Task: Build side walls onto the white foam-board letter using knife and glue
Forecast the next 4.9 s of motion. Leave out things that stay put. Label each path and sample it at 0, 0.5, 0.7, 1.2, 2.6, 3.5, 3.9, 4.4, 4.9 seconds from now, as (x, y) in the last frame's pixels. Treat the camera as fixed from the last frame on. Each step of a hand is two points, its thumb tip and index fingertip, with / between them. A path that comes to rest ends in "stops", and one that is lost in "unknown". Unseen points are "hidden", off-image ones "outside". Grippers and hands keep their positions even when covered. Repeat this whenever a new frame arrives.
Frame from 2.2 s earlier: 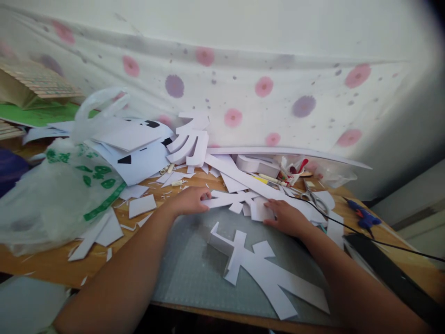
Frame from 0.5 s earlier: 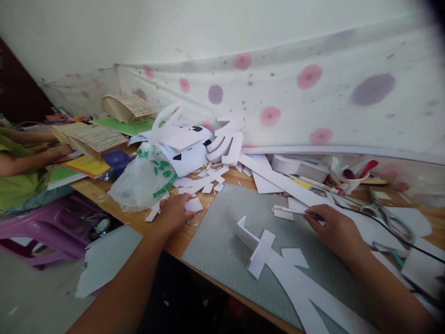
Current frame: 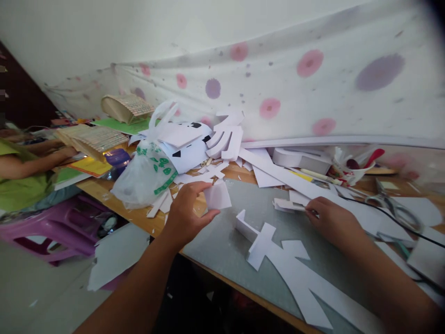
white foam-board letter: (282, 260) (282, 260) (282, 260) (284, 259) (280, 242) (267, 227) stops
small white foam rectangle: (291, 205) (308, 214) (308, 214) (308, 214) (302, 203) (274, 243) (267, 245) (263, 243) (263, 244)
small white foam rectangle: (218, 195) (258, 233) (276, 242) (284, 241) (292, 199) stops
left hand: (216, 208)/(210, 185) (252, 257)/(254, 240) (273, 256)/(271, 245) (237, 227)/(242, 212) (236, 220)/(240, 217) (234, 223)/(242, 214) (244, 234)/(255, 230) (244, 236)/(258, 232) (252, 239)/(262, 233)
right hand: (308, 211)/(307, 215) (306, 264)/(288, 219) (303, 256)/(286, 237) (299, 234)/(293, 238) (305, 198)/(303, 199) (281, 241)/(277, 241) (276, 242)/(273, 241) stops

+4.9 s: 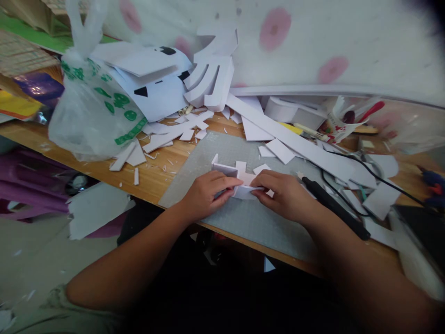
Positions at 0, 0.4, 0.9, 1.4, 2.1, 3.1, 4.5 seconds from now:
black utility knife: (336, 208) (336, 208) (336, 208) (336, 208) (331, 201) (258, 260) (291, 237)
right hand: (257, 192)/(253, 193) (257, 192)/(253, 193) (258, 192)/(254, 193) (257, 193)/(253, 193) (321, 200)/(326, 189) (261, 249)/(262, 216) (252, 216)/(258, 209)

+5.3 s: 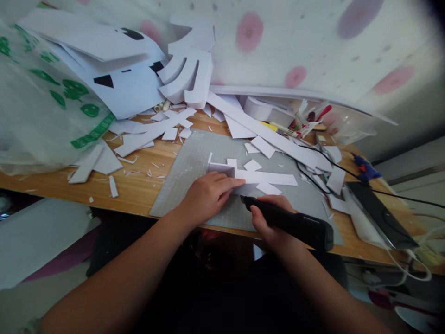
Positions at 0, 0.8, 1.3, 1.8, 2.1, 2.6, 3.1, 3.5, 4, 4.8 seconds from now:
small white foam rectangle: (244, 189) (244, 189) (243, 188) (244, 188) (246, 190) (271, 195) (290, 210) (296, 211) (293, 212) (292, 212)
black utility knife: (289, 221) (287, 221) (298, 220) (320, 201) (266, 200) (307, 219) (365, 219) (347, 255) (331, 254) (329, 252)
left hand: (232, 189)/(243, 182) (231, 189)/(244, 182) (230, 190)/(244, 182) (230, 189)/(245, 181) (231, 191)/(244, 184) (261, 202)/(264, 192) (280, 206)/(285, 204) (287, 212)/(291, 212) (291, 213)/(290, 213) (291, 213)/(291, 213)
right hand: (254, 207)/(259, 202) (252, 206)/(257, 202) (255, 205)/(262, 196) (286, 184)/(291, 161) (258, 190)/(251, 181) (283, 203)/(280, 194) (343, 224)/(358, 193) (337, 267)/(344, 222) (328, 265)/(321, 221) (326, 262)/(318, 218)

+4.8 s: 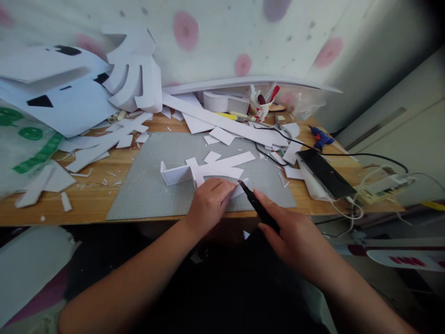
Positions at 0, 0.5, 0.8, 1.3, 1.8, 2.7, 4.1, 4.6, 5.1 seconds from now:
small white foam rectangle: (236, 189) (236, 190) (236, 190) (234, 190) (234, 191) (229, 189) (184, 164) (212, 192) (215, 181)
black utility knife: (265, 215) (263, 215) (263, 216) (260, 219) (258, 221) (270, 212) (277, 181) stops
blue hot glue gun: (321, 137) (321, 137) (321, 137) (321, 137) (321, 137) (321, 137) hidden hidden (337, 68)
left hand: (234, 190)/(236, 191) (235, 191)/(237, 192) (234, 190)/(236, 191) (234, 191)/(237, 192) (234, 191)/(236, 194) (227, 185)/(230, 184) (164, 163)/(161, 169) (201, 194)/(200, 198) (205, 182)/(209, 183)
right hand: (265, 224)/(254, 189) (266, 224)/(253, 191) (264, 226)/(252, 192) (262, 228)/(251, 195) (260, 230)/(248, 198) (268, 222)/(255, 193) unknown

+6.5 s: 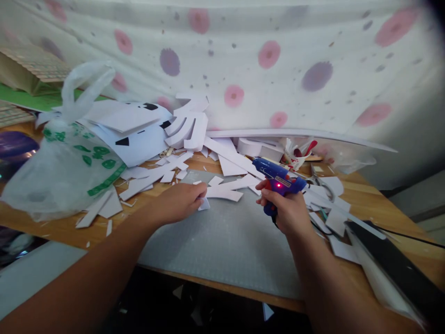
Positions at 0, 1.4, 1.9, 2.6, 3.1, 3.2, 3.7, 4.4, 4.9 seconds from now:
small white foam rectangle: (204, 203) (219, 196) (218, 198) (215, 196) (211, 191) (210, 190) (206, 185) (214, 180) (214, 180)
blue hot glue gun: (280, 178) (257, 197) (258, 199) (259, 201) (260, 202) (260, 202) (261, 204) (273, 203) (274, 204)
left hand: (202, 198)/(199, 203) (214, 187)/(213, 185) (213, 190)/(212, 187) (211, 186)/(209, 184) (206, 181)/(204, 179) (205, 180)/(203, 178) (202, 175)/(199, 175) (207, 174)/(204, 174) (207, 174)/(204, 174)
right hand: (261, 190)/(262, 186) (246, 213)/(247, 213) (246, 215)/(248, 213) (246, 215)/(250, 216) (246, 216)/(250, 219) (246, 217)/(249, 218) (247, 217)/(249, 217) (252, 213)/(255, 215) (251, 214)/(255, 213)

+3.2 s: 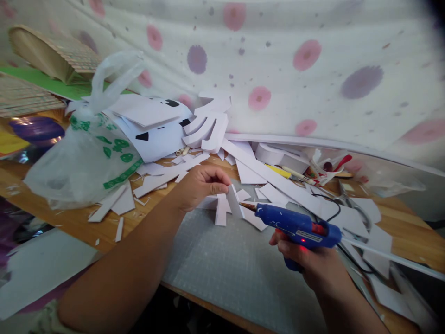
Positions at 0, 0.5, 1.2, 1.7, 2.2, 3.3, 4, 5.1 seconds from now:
small white foam rectangle: (235, 201) (231, 195) (241, 190) (241, 190) (240, 189) (236, 182) (229, 177) (235, 185)
blue hot glue gun: (300, 227) (301, 229) (316, 231) (315, 231) (315, 229) (308, 231) (443, 198) (437, 241)
left hand: (230, 189)/(227, 186) (227, 183)/(223, 181) (234, 183)/(228, 182) (234, 183)/(228, 182) (232, 182)/(227, 181) (229, 176)/(223, 176) (227, 174)/(222, 172) (230, 175)/(226, 175)
right hand: (277, 240)/(278, 241) (278, 241)/(278, 239) (285, 237)/(288, 239) (282, 237)/(287, 236) (283, 236)/(285, 237) (279, 237)/(281, 234) (401, 216)/(400, 204) (424, 191)/(442, 198)

